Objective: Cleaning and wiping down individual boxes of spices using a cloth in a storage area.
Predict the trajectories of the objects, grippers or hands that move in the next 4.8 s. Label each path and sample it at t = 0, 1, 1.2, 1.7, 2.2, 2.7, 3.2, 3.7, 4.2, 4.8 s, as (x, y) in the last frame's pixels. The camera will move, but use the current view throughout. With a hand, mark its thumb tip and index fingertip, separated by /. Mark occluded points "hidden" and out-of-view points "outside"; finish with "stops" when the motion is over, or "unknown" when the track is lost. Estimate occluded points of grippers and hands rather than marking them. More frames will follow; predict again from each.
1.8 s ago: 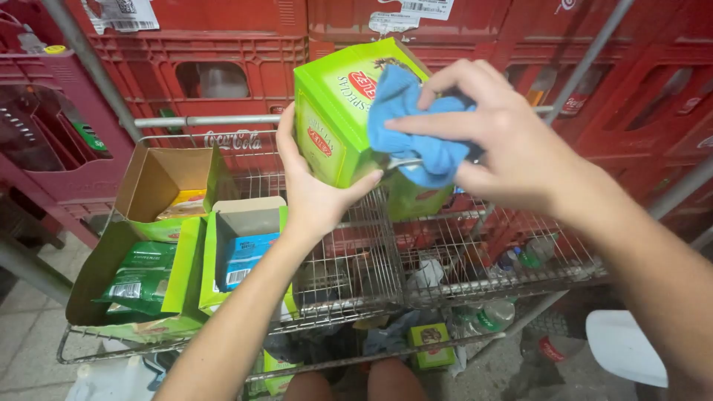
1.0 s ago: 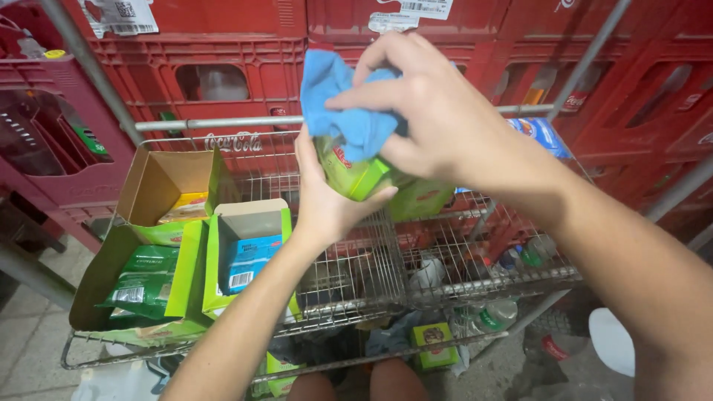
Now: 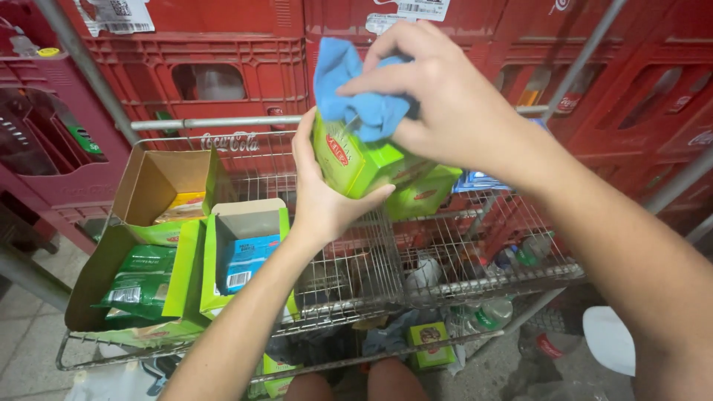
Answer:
closed green Velez spice box: (368, 150) (381, 132) (375, 141) (374, 123) (371, 119) (309, 78) (323, 82) (336, 86) (340, 88) (355, 92)
blue cloth: (356, 91) (384, 56) (351, 76) (426, 138) (414, 78) (501, 77) (388, 158) (368, 204) (412, 151) (364, 217)
left hand: (388, 187)/(313, 111) (389, 188)/(317, 108) (389, 187)/(317, 110) (390, 184)/(316, 107) (384, 174)/(306, 102) (336, 134)/(234, 81) (340, 138)/(246, 79) (350, 145)/(258, 79) (351, 148)/(273, 83) (363, 157)/(281, 83)
right hand: (388, 112)/(341, 94) (404, 85)/(377, 60) (367, 96)/(341, 78) (423, 168)/(406, 136) (428, 102)/(403, 83) (497, 77)/(505, 60) (383, 142)/(373, 115) (366, 183)/(365, 181) (394, 136)/(386, 119) (363, 186)/(358, 172)

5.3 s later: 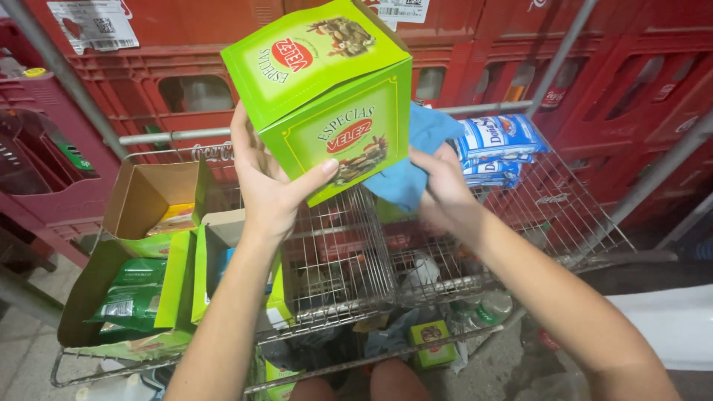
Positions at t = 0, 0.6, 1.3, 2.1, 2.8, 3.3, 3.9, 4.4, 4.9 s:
closed green Velez spice box: (321, 100) (319, 101) (321, 98) (330, 104) (411, 140) (486, 183) (486, 229) (481, 240) (476, 241)
blue cloth: (414, 154) (339, 206) (419, 153) (357, 220) (560, 194) (585, 225) (574, 253) (568, 262) (563, 257)
left hand: (331, 161)/(256, 96) (329, 161)/(249, 91) (331, 163)/(263, 96) (339, 164)/(265, 95) (397, 201)/(345, 118) (470, 239)/(429, 146) (485, 279)/(435, 203) (479, 290)/(422, 218) (470, 285)/(424, 224)
right hand: (400, 144)/(386, 121) (334, 158)/(317, 143) (399, 137)/(381, 117) (351, 192)/(338, 178) (588, 152)/(540, 156) (563, 170)/(524, 182) (514, 218)/(507, 214) (520, 280)/(526, 260) (528, 279)/(521, 242)

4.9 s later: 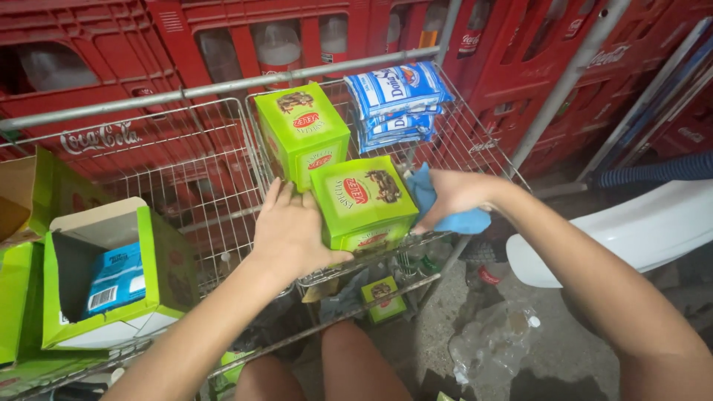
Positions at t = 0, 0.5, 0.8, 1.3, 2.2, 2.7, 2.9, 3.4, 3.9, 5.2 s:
closed green Velez spice box: (363, 205) (348, 198) (350, 196) (340, 195) (330, 200) (330, 196) (331, 197) (333, 193) (331, 192) (311, 200)
blue cloth: (448, 209) (426, 202) (420, 200) (402, 213) (387, 205) (382, 197) (381, 196) (385, 201) (390, 217) (396, 211)
left hand: (356, 253)/(309, 194) (310, 226)/(301, 186) (305, 219)/(298, 183) (280, 168)/(283, 159) (357, 229)/(326, 161) (357, 221)/(320, 156) (360, 232)/(319, 156) (352, 221)/(317, 149) (350, 219)/(315, 147) (163, 280)/(101, 235)
right hand: (413, 238)/(414, 199) (390, 222)/(382, 185) (383, 221)/(393, 193) (375, 217)/(401, 223) (380, 210)/(357, 184) (347, 198)/(319, 157) (350, 198)/(320, 164) (354, 200)/(341, 182) (350, 236)/(346, 206) (379, 225)/(391, 204)

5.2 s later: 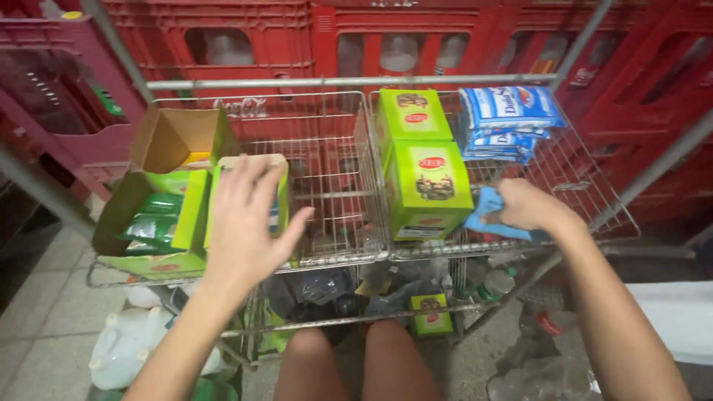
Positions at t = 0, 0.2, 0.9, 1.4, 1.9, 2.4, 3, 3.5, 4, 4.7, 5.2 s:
blue cloth: (492, 215) (505, 179) (322, 123) (286, 176) (286, 159) (303, 148) (298, 145) (292, 165) (291, 178) (330, 150) (382, 143)
green spice box with window: (254, 209) (254, 209) (254, 209) (252, 213) (276, 208) (298, 202) (288, 195) (286, 213) stops
blue baking powder packet: (254, 213) (254, 213) (254, 213) (253, 213) (276, 207) (298, 200) (289, 198) (286, 213) (284, 218) stops
left hand: (314, 214)/(285, 168) (230, 214)/(198, 178) (205, 237)/(195, 216) (205, 238)/(197, 219) (240, 236)/(220, 214) (270, 235)/(247, 206) (247, 158)/(257, 142) (249, 179)/(262, 169) stops
right hand: (475, 223)/(487, 208) (514, 190)/(514, 164) (325, 125)/(309, 118) (243, 176)/(264, 172) (277, 171)/(282, 162) (313, 160)/(306, 159) (295, 149)/(297, 149) (292, 168)/(283, 158) (283, 177)/(280, 173) (331, 159)/(306, 131) (372, 160)/(367, 138)

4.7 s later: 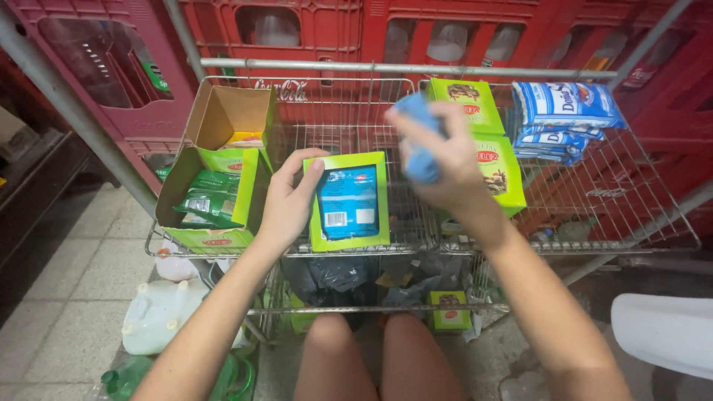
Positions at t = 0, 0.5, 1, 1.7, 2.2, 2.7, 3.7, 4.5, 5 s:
blue cloth: (417, 136) (453, 133) (483, 144) stops
blue baking powder packet: (349, 203) (344, 205) (342, 204) (337, 212) (337, 204) (338, 204) (342, 203) (338, 203) (344, 200)
left hand: (318, 160)/(328, 153) (317, 162)/(327, 154) (317, 162)/(327, 156) (317, 149)/(326, 159) (317, 137)/(324, 156) (311, 142)/(323, 168) (311, 144)/(322, 168) (299, 143)/(329, 150) (309, 141)/(321, 157)
right hand: (406, 146)/(389, 116) (438, 150)/(432, 128) (380, 192)/(397, 204) (350, 175)/(343, 174) (357, 169)/(355, 173) (358, 168)/(368, 179) (342, 175)/(335, 172) (344, 149)/(338, 148) (374, 137)/(355, 148)

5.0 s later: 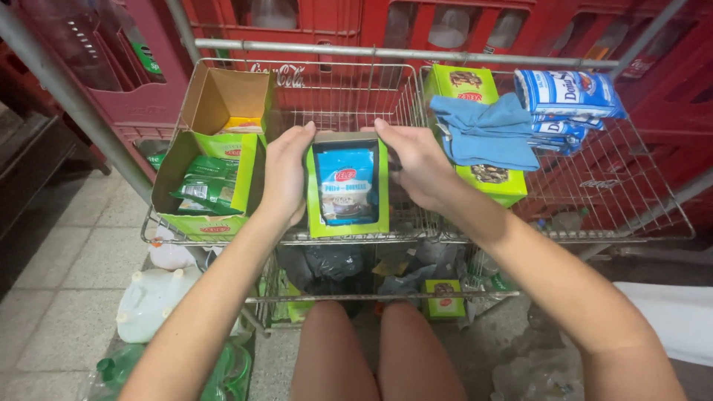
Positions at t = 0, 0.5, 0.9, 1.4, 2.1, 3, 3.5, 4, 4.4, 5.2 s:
green spice box with window: (348, 185) (349, 186) (349, 182) (350, 183) (348, 187) (344, 190) (345, 182) (352, 171) (357, 167) (371, 131)
blue baking powder packet: (346, 186) (348, 187) (349, 184) (349, 184) (348, 188) (342, 192) (343, 192) (348, 199) (353, 203) (372, 145)
left hand: (309, 126)/(321, 142) (322, 132)/(335, 133) (322, 135)/(335, 127) (320, 150)/(334, 129) (333, 139)/(324, 128) (305, 143)/(322, 142) (313, 147)/(325, 132) (328, 157)/(315, 88) (341, 174)/(325, 93) (340, 85)/(343, 59)
right hand: (377, 122)/(356, 134) (375, 143)/(368, 126) (378, 134)/(363, 125) (375, 133)/(360, 129) (373, 144)/(363, 132) (352, 152)/(356, 143) (361, 153)/(363, 126) (375, 171)/(375, 119) (380, 177)/(377, 121) (400, 99)/(392, 58)

